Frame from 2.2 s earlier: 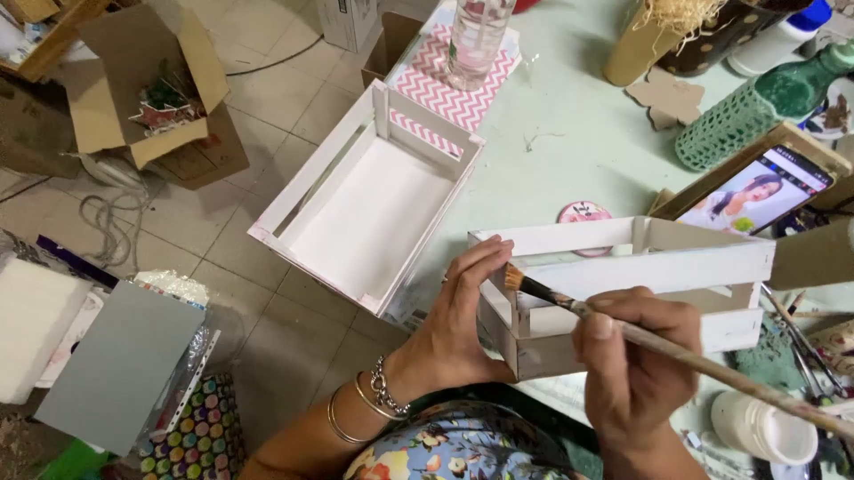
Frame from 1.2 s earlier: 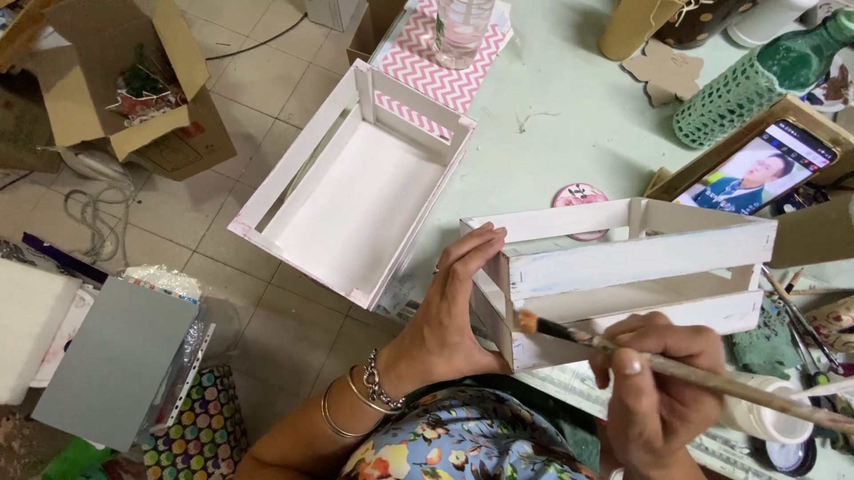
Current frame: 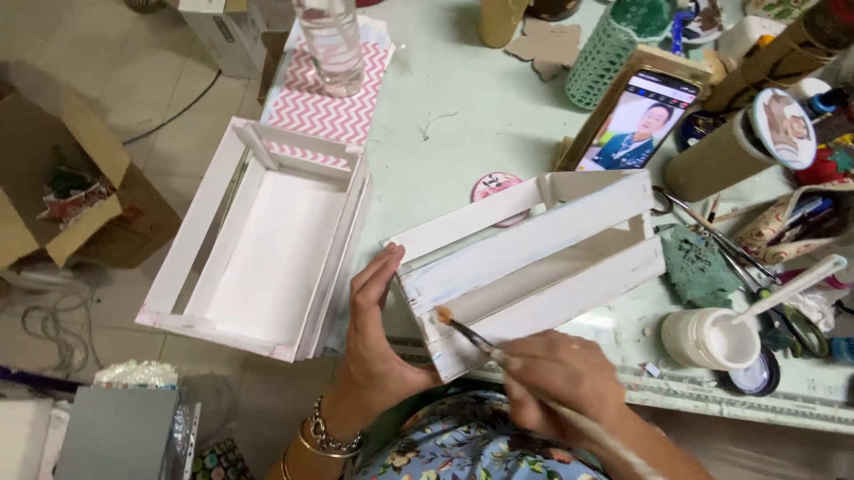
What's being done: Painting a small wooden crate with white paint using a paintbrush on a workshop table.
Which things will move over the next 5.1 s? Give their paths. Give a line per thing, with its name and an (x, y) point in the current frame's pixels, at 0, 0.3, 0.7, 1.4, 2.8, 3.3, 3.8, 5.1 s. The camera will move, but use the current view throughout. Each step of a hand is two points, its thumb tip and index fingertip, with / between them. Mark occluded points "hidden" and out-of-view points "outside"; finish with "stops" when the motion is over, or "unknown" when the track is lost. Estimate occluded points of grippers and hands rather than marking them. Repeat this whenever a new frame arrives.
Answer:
white slatted wooden crate with blue marks: (527, 271) (530, 267) (534, 270) (533, 276) (523, 300) (513, 325) (517, 330) (536, 338)
long wooden paintbrush: (554, 403) (678, 371) (826, 327) outside (820, 432) (785, 471) outside outside
left hand: (468, 355)/(394, 257) (478, 358)/(394, 250) (479, 352)/(401, 253) (472, 334)/(407, 263) (438, 400)/(428, 366) (435, 415)/(443, 419) (429, 410)/(446, 429) (462, 417)/(463, 422)
right hand: (511, 382)/(506, 365) (602, 316)/(609, 308) (728, 257)/(730, 259) (762, 262)/(754, 277) (739, 364)/(746, 377) (714, 401)/(714, 411) (668, 426)/(700, 432) (688, 424)/(683, 428)

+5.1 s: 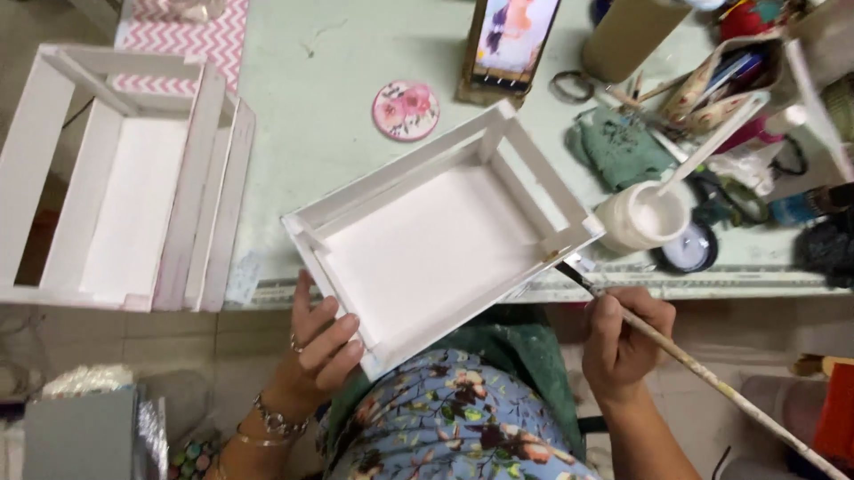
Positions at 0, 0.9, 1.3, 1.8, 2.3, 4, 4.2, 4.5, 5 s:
white slatted wooden crate with blue marks: (440, 240) (445, 226) (434, 230) (437, 229) (435, 239) (409, 219) (421, 209) (401, 209) (386, 214)
long wooden paintbrush: (681, 357) (516, 430) (486, 447) (480, 451) (759, 391) hidden outside outside (791, 201)
white plastic stirring spoon: (710, 147) (710, 147) (710, 147) (710, 147) (710, 147) (710, 147) (710, 147) (710, 147) (747, 150)
left hand: (372, 340)/(361, 342) (378, 321)/(366, 336) (384, 321)/(362, 339) (391, 318)/(367, 335) (373, 338)/(360, 343) (393, 321)/(278, 272) (376, 290)/(273, 241) (371, 324)/(237, 239) (362, 335)/(221, 248)
right hand: (612, 301)/(610, 308) (463, 401)/(466, 399) (443, 416)/(448, 415) (436, 423)/(437, 410) (756, 385)/(717, 376) unknown

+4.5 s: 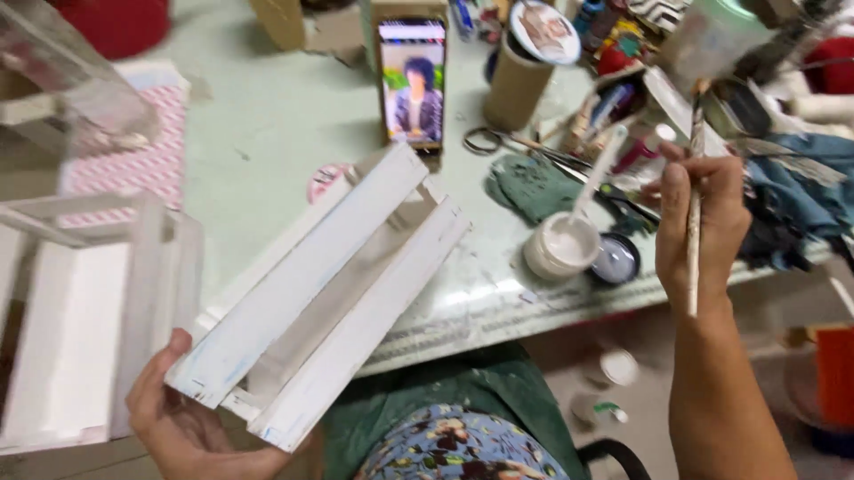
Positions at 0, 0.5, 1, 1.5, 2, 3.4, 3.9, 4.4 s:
white slatted wooden crate with blue marks: (320, 293) (309, 300) (309, 298) (309, 297) (310, 299) hidden hidden (292, 315)
long wooden paintbrush: (695, 200) (657, 215) (661, 211) (652, 207) (643, 204) (756, 231) (683, 189) (731, 227)
white plastic stirring spoon: (598, 173) (619, 175) (630, 204) (632, 187) (622, 193) (581, 168) stops
left hand: (311, 406)/(163, 358) (303, 418)/(150, 369) stops
right hand: (676, 166)/(680, 166) (607, 165)/(621, 163) (615, 193)/(643, 198) (624, 183)/(642, 185) (609, 188)/(636, 194) (694, 214)/(680, 221) (617, 209)/(610, 213) (702, 216)/(683, 227)

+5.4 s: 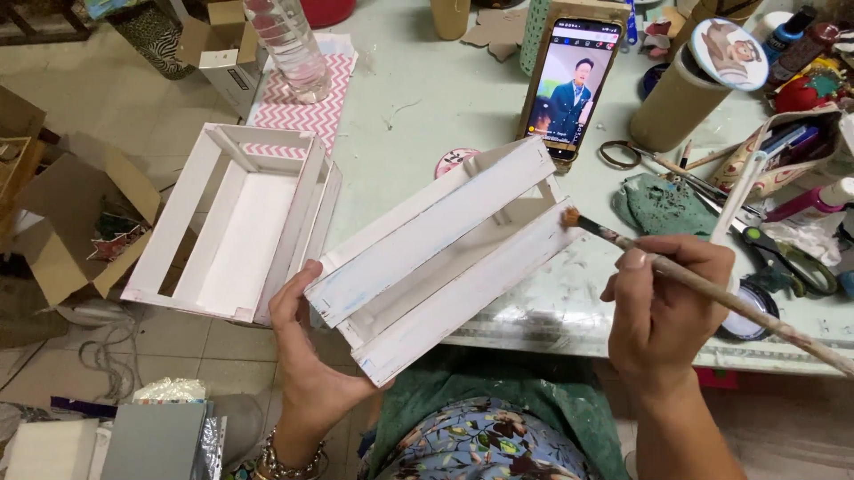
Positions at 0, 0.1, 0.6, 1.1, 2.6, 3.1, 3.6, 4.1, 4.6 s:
long wooden paintbrush: (714, 293) (695, 341) (734, 289) (776, 279) (778, 273) (774, 266) (670, 330) (617, 345) (558, 434)
left hand: (402, 355)/(303, 270) (402, 353)/(303, 270) (402, 352)/(308, 268) (405, 361)/(311, 270) (402, 360)/(311, 269) (407, 355)/(312, 267) (420, 357)/(313, 273) (417, 350)/(309, 279) (409, 362)/(304, 278)
right hand: (633, 258)/(643, 257) (597, 281)/(602, 279) (634, 240)/(638, 241) (648, 247)/(656, 245) (658, 231)/(662, 226) (666, 232)/(667, 231) (579, 283)/(581, 280) (519, 320)/(523, 310) (469, 409)/(464, 397)

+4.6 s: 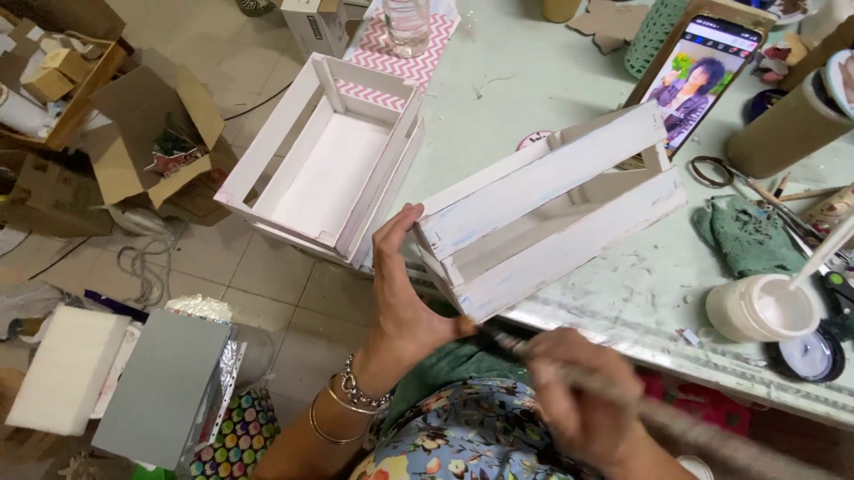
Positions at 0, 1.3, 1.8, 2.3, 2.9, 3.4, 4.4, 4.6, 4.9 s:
long wooden paintbrush: (640, 407) (640, 359) (604, 397) (695, 347) (674, 345) (678, 329) (853, 301) outside outside
right hand: (548, 367)/(543, 355) (551, 328)/(556, 322) (537, 361)/(552, 351) (619, 313)/(638, 313) (588, 321)/(596, 312) (574, 295)/(584, 294) (718, 257)/(726, 255) (798, 225)/(802, 226) (686, 238)/(686, 235)

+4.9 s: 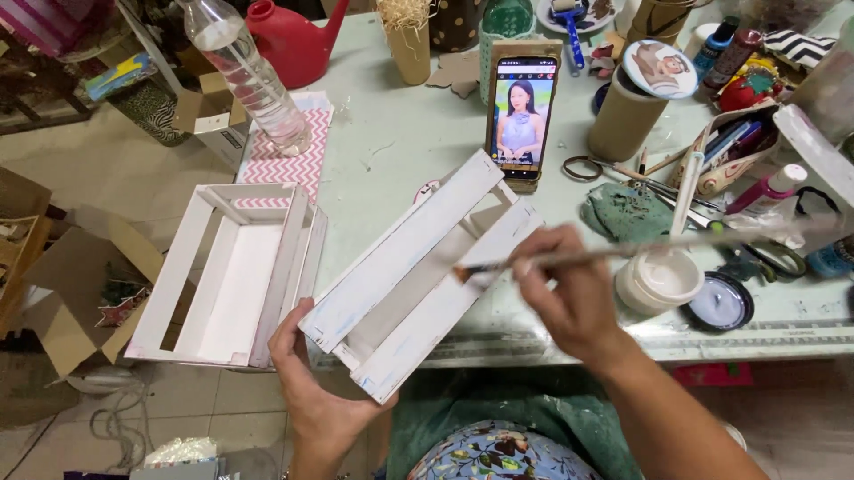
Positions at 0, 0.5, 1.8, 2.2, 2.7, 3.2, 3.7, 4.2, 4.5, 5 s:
white slatted wooden crate with blue marks: (420, 275) (417, 276) (404, 284) (407, 277) (412, 287) (423, 284) (430, 292) (434, 291) (439, 289) (430, 297)
long wooden paintbrush: (654, 247) (648, 248) (462, 393) (490, 387) (608, 235) (588, 323) (673, 212) (705, 212) (695, 260) (706, 345)
left hand: (393, 378)/(298, 307) (398, 382)/(297, 307) (396, 387)/(286, 323) (397, 386)/(288, 320) (403, 384)/(293, 319) (408, 381)/(298, 317) (408, 385)/(304, 319) (402, 381)/(309, 322) (407, 384)/(311, 324) (419, 403)/(319, 350)
right hand: (524, 261)/(525, 257) (573, 235)/(580, 228) (402, 387)/(414, 366) (388, 391)/(391, 374) (533, 221)/(539, 221) (472, 303)/(469, 296) (567, 198)/(570, 198) (598, 184)/(604, 187) (584, 210)/(584, 208) (631, 276)/(628, 262)

